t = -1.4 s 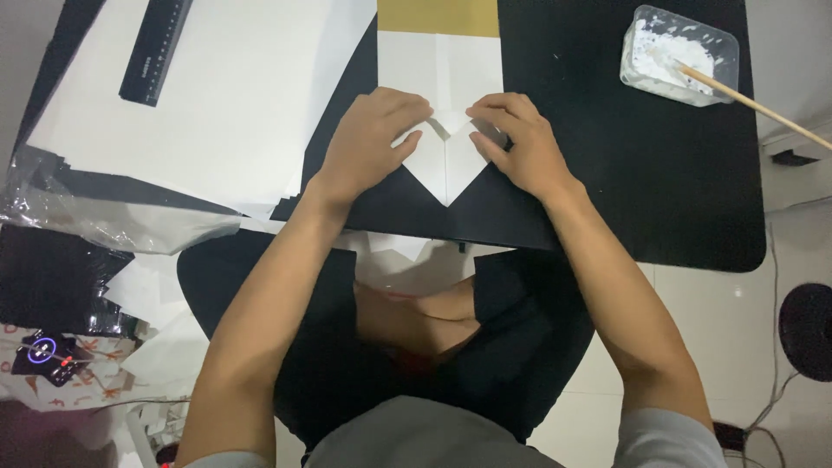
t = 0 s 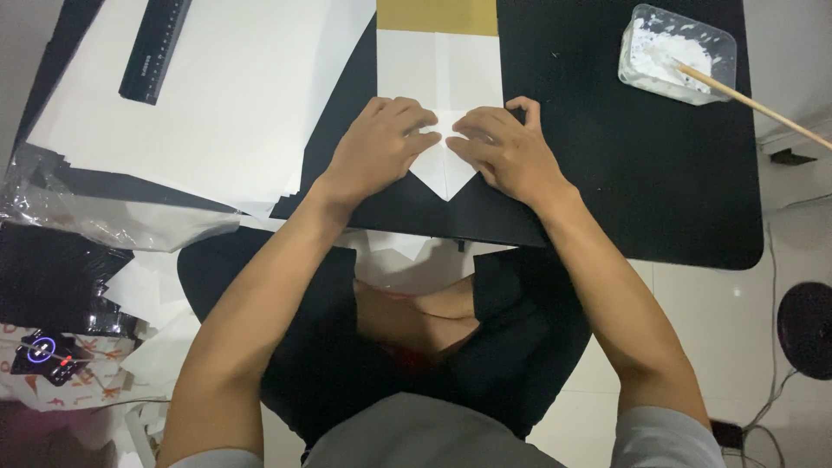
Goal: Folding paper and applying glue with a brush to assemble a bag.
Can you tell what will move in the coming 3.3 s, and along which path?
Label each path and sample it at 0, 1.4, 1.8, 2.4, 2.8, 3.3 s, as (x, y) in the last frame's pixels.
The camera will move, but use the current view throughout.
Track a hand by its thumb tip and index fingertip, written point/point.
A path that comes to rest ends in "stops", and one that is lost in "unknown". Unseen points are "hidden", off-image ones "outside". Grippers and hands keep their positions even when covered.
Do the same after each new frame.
left hand: (425, 137)/(436, 140) (418, 124)/(424, 125) (410, 131)/(422, 121) (425, 135)/(438, 142) (421, 141)/(434, 144) (423, 214)/(426, 201)
right hand: (470, 150)/(460, 150) (484, 143)/(461, 143) (476, 147)/(452, 132) (493, 132)/(474, 131) (484, 162)/(476, 157) (472, 201)/(459, 184)

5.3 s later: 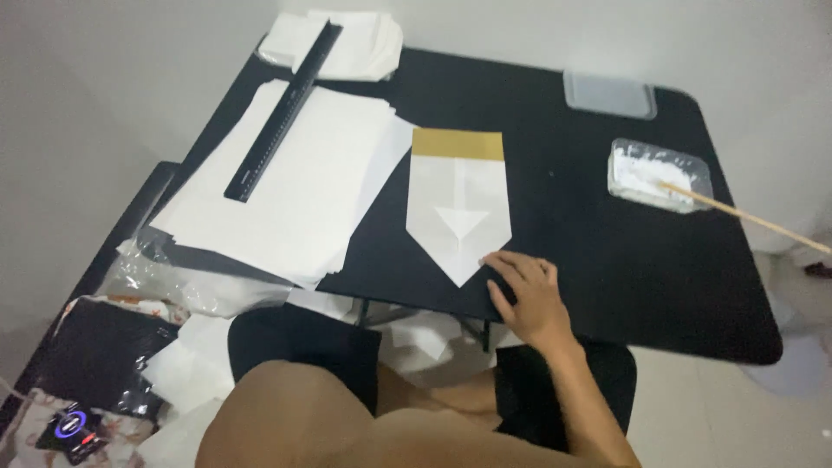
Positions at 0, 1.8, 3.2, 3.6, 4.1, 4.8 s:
white paper bag with gold band: (458, 199) (458, 199) (468, 201) (471, 200) stops
long wooden glue brush: (744, 216) (744, 216) (744, 216) (744, 216) (753, 191) (773, 209)
left hand: (476, 44)/(484, 5) outside/(650, 451) (459, 299)/(470, 284) (456, 288)/(454, 275) (457, 288)/(459, 276) (457, 292)/(461, 265)
right hand: (491, 287)/(488, 264) (511, 290)/(502, 274) (499, 299)/(477, 287) (684, 238)/(698, 235) (721, 186)/(720, 184) (742, 201)/(740, 204)

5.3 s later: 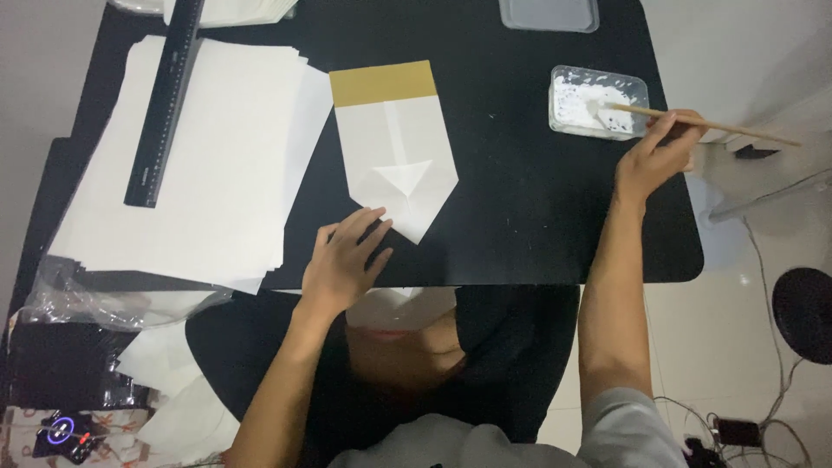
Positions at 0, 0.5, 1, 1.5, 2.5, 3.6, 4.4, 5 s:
white paper bag with gold band: (394, 146) (391, 134) (392, 137) (392, 137) (392, 137) (392, 169) (388, 169) (395, 210)
long wooden glue brush: (695, 122) (668, 100) (667, 95) (651, 120) (558, 215) (659, 153) stops
left hand: (387, 252)/(386, 222) (392, 238)/(397, 213) (389, 240)/(391, 215) (389, 239)/(395, 215) (392, 238)/(399, 217) (405, 283)/(393, 247) (402, 286)/(405, 268) (401, 292)/(394, 298)
right hand: (674, 114)/(670, 113) (648, 97)/(645, 92) (644, 96)/(634, 95) (656, 114)/(643, 113) (537, 203)/(535, 204) (528, 206)/(519, 202) (431, 282)/(424, 268) (445, 284)/(441, 278)

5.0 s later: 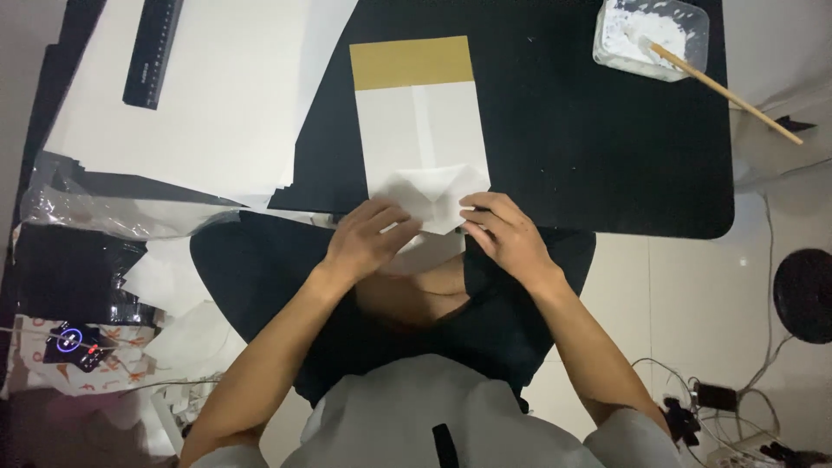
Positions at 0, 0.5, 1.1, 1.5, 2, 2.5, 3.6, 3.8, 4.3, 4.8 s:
white paper bag with gold band: (421, 135) (425, 132) (430, 132) (426, 132) (412, 103) (411, 98) (423, 91) (424, 93) (418, 84) (418, 85)
long wooden glue brush: (722, 90) (722, 90) (722, 90) (722, 90) (722, 90) (722, 90) (747, 8) (722, 11) (682, 78) (628, 138)
left hand: (420, 222)/(412, 228) (400, 210)/(401, 214) (426, 232)/(443, 209) (417, 217)/(407, 214) (408, 179)/(425, 169) (410, 174)/(430, 159) (418, 188)/(422, 181) (417, 185)/(424, 179) (418, 187)/(428, 168) (416, 188)/(427, 170)
right hand: (464, 222)/(461, 214) (466, 221)/(465, 207) (463, 218)/(466, 211) (466, 216)/(466, 211) (460, 176)/(465, 174) (463, 191)/(463, 174) (740, 10)/(739, 14) (698, 16)/(705, 16) (693, 84)/(687, 86) (589, 144)/(584, 141)

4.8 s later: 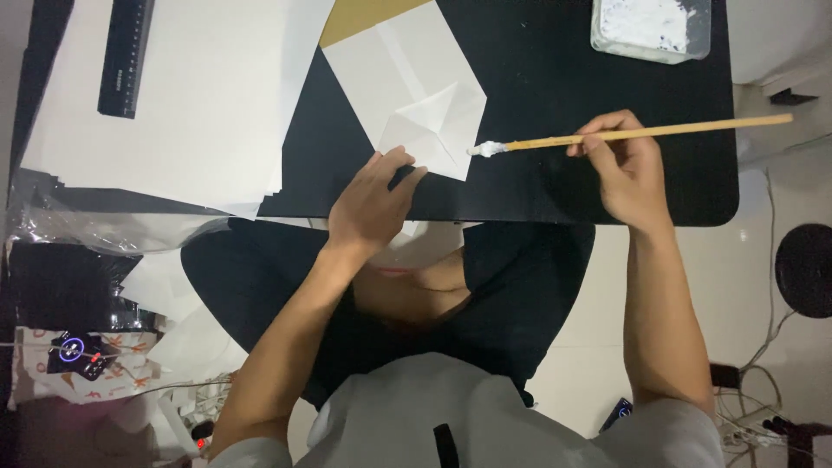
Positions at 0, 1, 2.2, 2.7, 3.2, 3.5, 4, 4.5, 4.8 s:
long wooden glue brush: (630, 134) (628, 130) (564, 145) (606, 122) (653, 26) outside outside (585, 69) (533, 79)
left hand: (410, 188)/(421, 169) (407, 187)/(420, 171) (412, 188)/(412, 166) (398, 183)/(409, 170) (372, 182)/(389, 169) stops
right hand: (588, 136)/(583, 133) (577, 134)/(571, 132) (516, 147)/(518, 146) (554, 122)/(547, 122) (633, 28)/(634, 20) outside outside (564, 75)/(557, 76) (500, 106)/(496, 105)

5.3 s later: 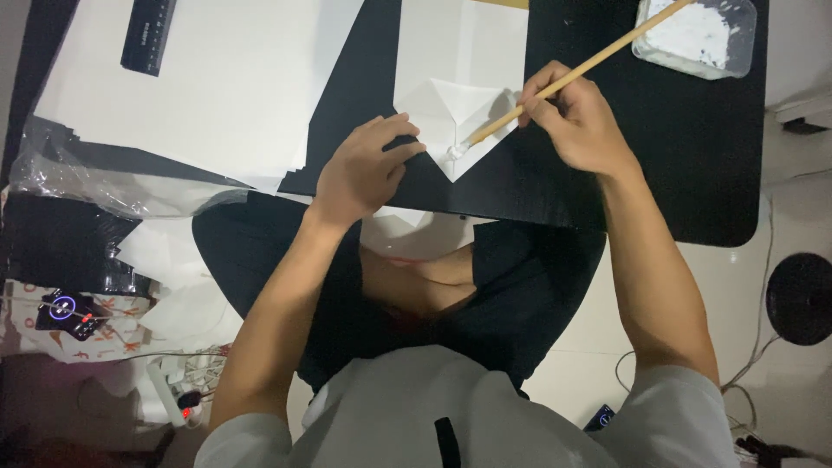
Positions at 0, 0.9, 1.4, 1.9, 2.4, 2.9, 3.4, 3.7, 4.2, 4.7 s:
long wooden glue brush: (578, 72) hidden hidden hidden (684, 75) (643, 178) (633, 191) (632, 194) (616, 206) (630, 192)
right hand: (526, 105)/(523, 100) outside outside/(753, 10) outside/(776, 11) (677, 69)/(668, 71) (583, 167)/(582, 165) (570, 173)/(570, 172) (571, 173)/(568, 173) (550, 189)/(544, 183) (564, 171)/(559, 168)

